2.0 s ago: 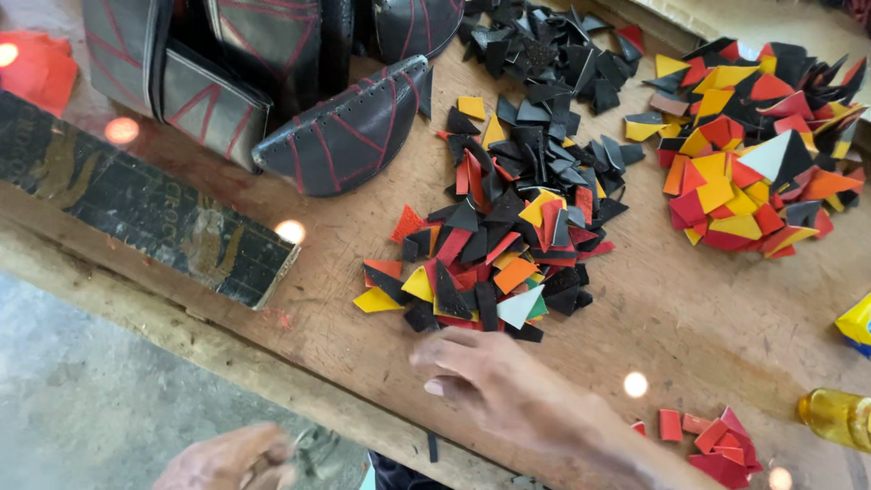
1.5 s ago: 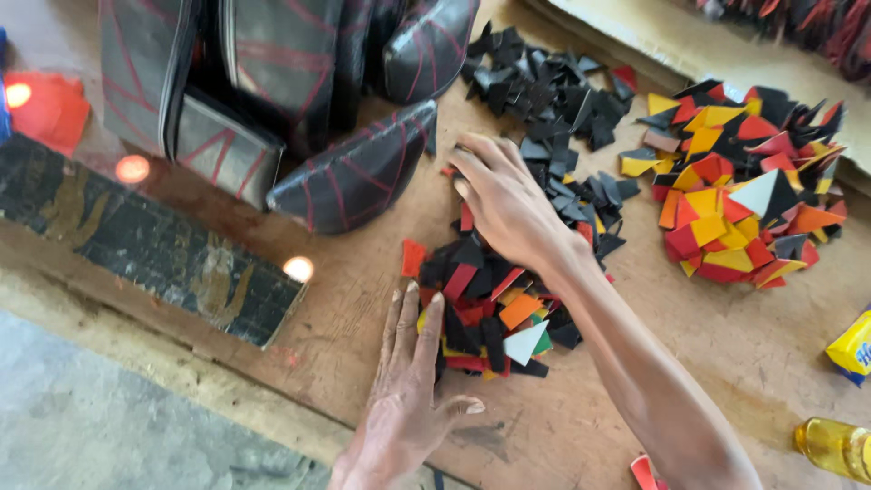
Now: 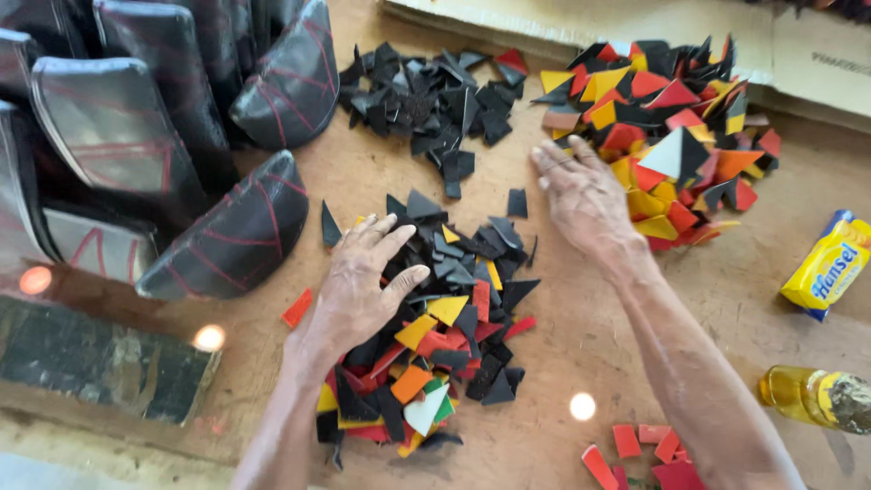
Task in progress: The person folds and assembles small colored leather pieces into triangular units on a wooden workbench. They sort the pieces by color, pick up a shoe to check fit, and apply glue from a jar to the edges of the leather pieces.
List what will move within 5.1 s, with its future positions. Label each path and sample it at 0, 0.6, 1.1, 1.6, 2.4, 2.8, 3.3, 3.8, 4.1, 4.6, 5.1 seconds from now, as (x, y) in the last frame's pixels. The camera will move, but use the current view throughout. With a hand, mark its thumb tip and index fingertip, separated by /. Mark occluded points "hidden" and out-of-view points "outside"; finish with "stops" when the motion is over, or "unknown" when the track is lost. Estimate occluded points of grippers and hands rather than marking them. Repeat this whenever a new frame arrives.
pile of mixed black and colored leather scraps: (425, 327) (426, 327) (428, 340) (424, 349) (424, 349) (424, 349) (424, 349) (440, 313) (400, 294) stops
yellow tapered leather piece: hidden hidden hidden hidden hidden hidden hidden hidden (501, 359) (514, 343) (523, 330)
left hand: (424, 270)/(410, 224) (447, 303)/(451, 267) (449, 322)/(437, 269) (396, 252)/(380, 226) (376, 237)/(367, 223) (490, 342)/(500, 303) (528, 222)/(525, 192) (461, 215)/(459, 177) (466, 407)/(462, 362) (511, 388)/(531, 359) (504, 354)/(507, 340)
right hand: (541, 174)/(530, 150) (503, 177)/(500, 144) (491, 262)/(492, 249) (479, 225)/(476, 213) (490, 222)/(492, 203) (482, 209)/(485, 202) (560, 329)/(560, 301) (358, 405)/(368, 340) (522, 305)/(526, 273) (541, 320)/(528, 291) (527, 314)/(530, 284)

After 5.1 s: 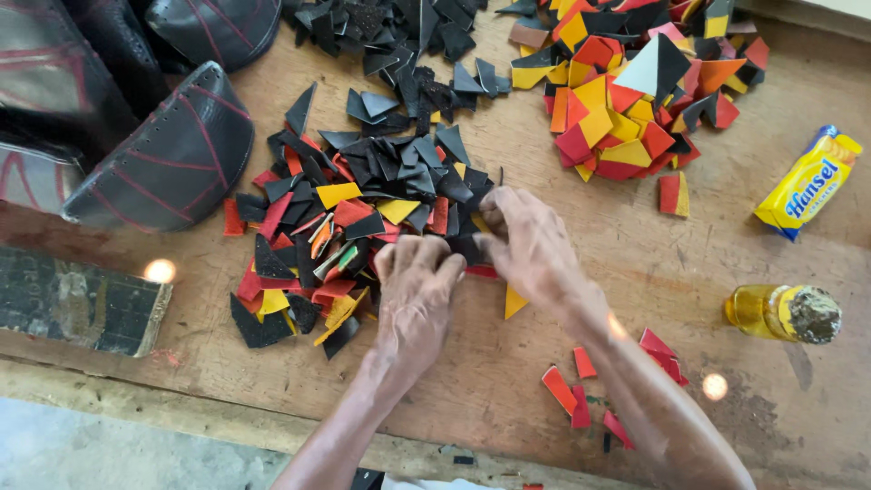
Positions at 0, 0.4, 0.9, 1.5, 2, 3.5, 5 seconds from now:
yellow tapered leather piece: (482, 252) (491, 246) (478, 362) stops
red leather strip: (480, 271) (456, 191) (344, 83) stops
left hand: (460, 278)/(464, 263) (418, 207)/(423, 208) (444, 240)/(443, 199) (399, 208)/(382, 204) (394, 264)/(385, 245) (397, 275)/(389, 260) (366, 260)/(354, 229)
right hand: (486, 239)/(489, 206) (486, 220)/(485, 212) (493, 241)/(490, 234) (434, 155)/(443, 130) (476, 208)/(475, 196) (440, 239)/(435, 206) (422, 243)/(411, 218)

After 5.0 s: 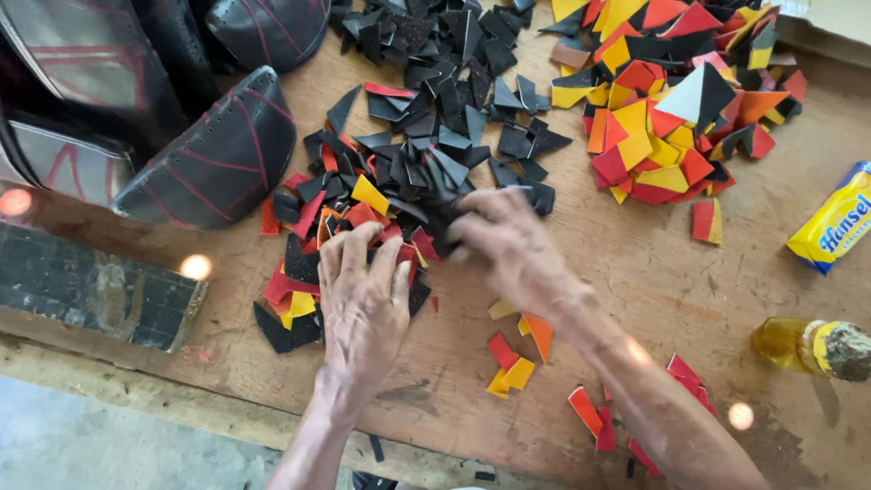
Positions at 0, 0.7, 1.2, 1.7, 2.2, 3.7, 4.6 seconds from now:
left hand: (404, 270)/(395, 239) (385, 273)/(381, 238) (412, 281)/(409, 242) (393, 290)/(407, 266) (366, 243)/(364, 228) (374, 235)/(373, 185) (348, 192)/(346, 177)
right hand: (460, 256)/(452, 231) (457, 261)/(460, 235) (442, 274)/(432, 240) (450, 275)/(442, 254) (462, 260)/(457, 230) (458, 251)/(461, 232) (486, 308)/(481, 282)

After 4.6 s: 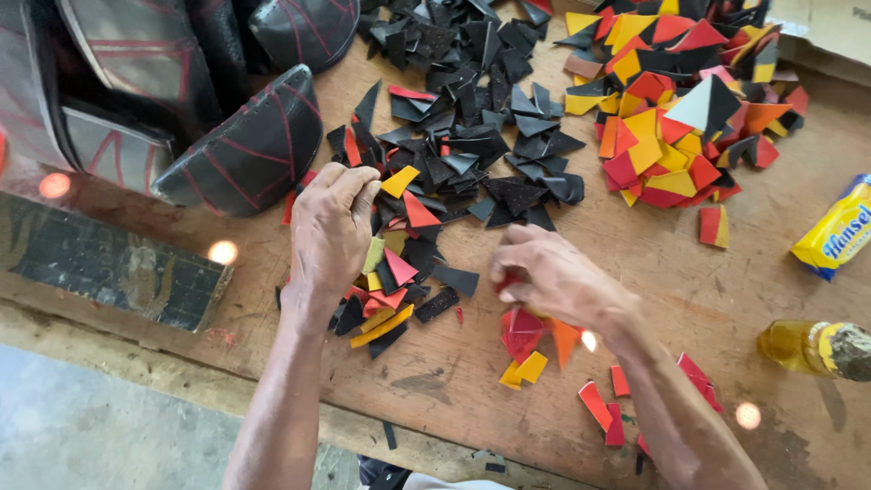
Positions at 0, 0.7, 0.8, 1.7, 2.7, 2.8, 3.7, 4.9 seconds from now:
red and yellow leather piece: (713, 226) (713, 226) (713, 226) (713, 226) (720, 239) (717, 207) hidden hidden
yellow four-sided leather piece: (399, 181) (378, 160) (392, 176) hidden hidden hidden hidden hidden
left hand: (376, 182)/(374, 168) (375, 171)/(370, 163) (390, 193)/(386, 188) (512, 318)/(517, 267) (548, 331)/(536, 284) (548, 331)/(538, 284) (381, 306)/(378, 279) (383, 273)/(375, 264)
right hand: (501, 300)/(497, 275) (441, 214)/(440, 191) (454, 210)/(452, 193) (551, 262)/(535, 241) (717, 230)/(730, 216) (726, 205)/(729, 189) (398, 273)/(405, 248) (413, 260)/(404, 239)

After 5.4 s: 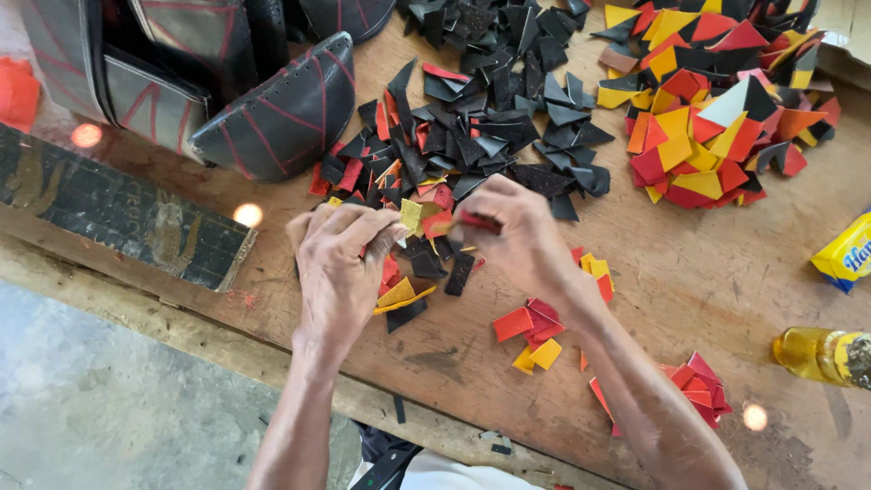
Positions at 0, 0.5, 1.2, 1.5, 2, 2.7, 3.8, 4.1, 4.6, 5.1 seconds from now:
pale yellow-green leather piece: (410, 216) (402, 233) (402, 245) (400, 240) (528, 306) hidden hidden hidden hidden (526, 310)
left hand: (403, 232)/(396, 212) (398, 233)/(393, 224) (396, 251)/(391, 213) (398, 243)/(396, 213) (527, 329)/(524, 278) (563, 384)/(549, 278) (598, 333)/(607, 271) (597, 328)/(601, 274) (591, 328)/(594, 291) (625, 410)/(646, 384)
right hand: (455, 235)/(459, 219) (453, 234)/(424, 189) (443, 232)/(433, 203) (459, 228)/(457, 198) (567, 310)/(542, 277) (619, 284)/(615, 257) (622, 396)/(611, 374) (624, 391)/(627, 383) (631, 341)/(630, 325) (657, 373)/(653, 357)

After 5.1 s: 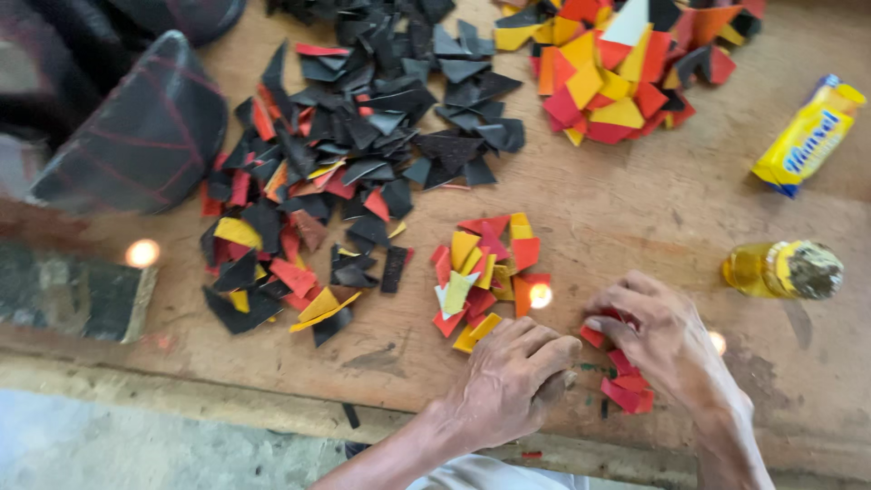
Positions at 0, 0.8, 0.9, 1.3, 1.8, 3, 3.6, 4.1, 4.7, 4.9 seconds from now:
long yellow leather strip: (325, 313) (324, 310) (311, 296) (310, 306) (361, 311) hidden hidden hidden hidden hidden
brown leather piece: (308, 230) (308, 230) (308, 230) (308, 230) (308, 230) hidden (331, 128) (365, 156) (380, 181) (380, 183)
orange textured leather piece: hidden (272, 182) (272, 182) (272, 182) (272, 182) hidden (273, 176) (242, 181) (292, 183) (283, 178)
left hand: (562, 376)/(576, 347) (319, 326)/(298, 302) (302, 308)/(284, 300) (307, 323)/(303, 312) (357, 332)/(346, 306) (273, 188)/(254, 167) (272, 193)/(256, 188) (231, 193)/(223, 187) (283, 197)/(284, 191) (276, 195)/(274, 185)
right hand: (600, 326)/(595, 310) (383, 313)/(367, 292) (355, 303)/(331, 281) (325, 303)/(315, 270) (367, 326)/(356, 309) (322, 182)/(303, 161) (336, 136)/(323, 132) (368, 154)/(358, 152) (382, 185)/(373, 172) (381, 188)/(373, 174)

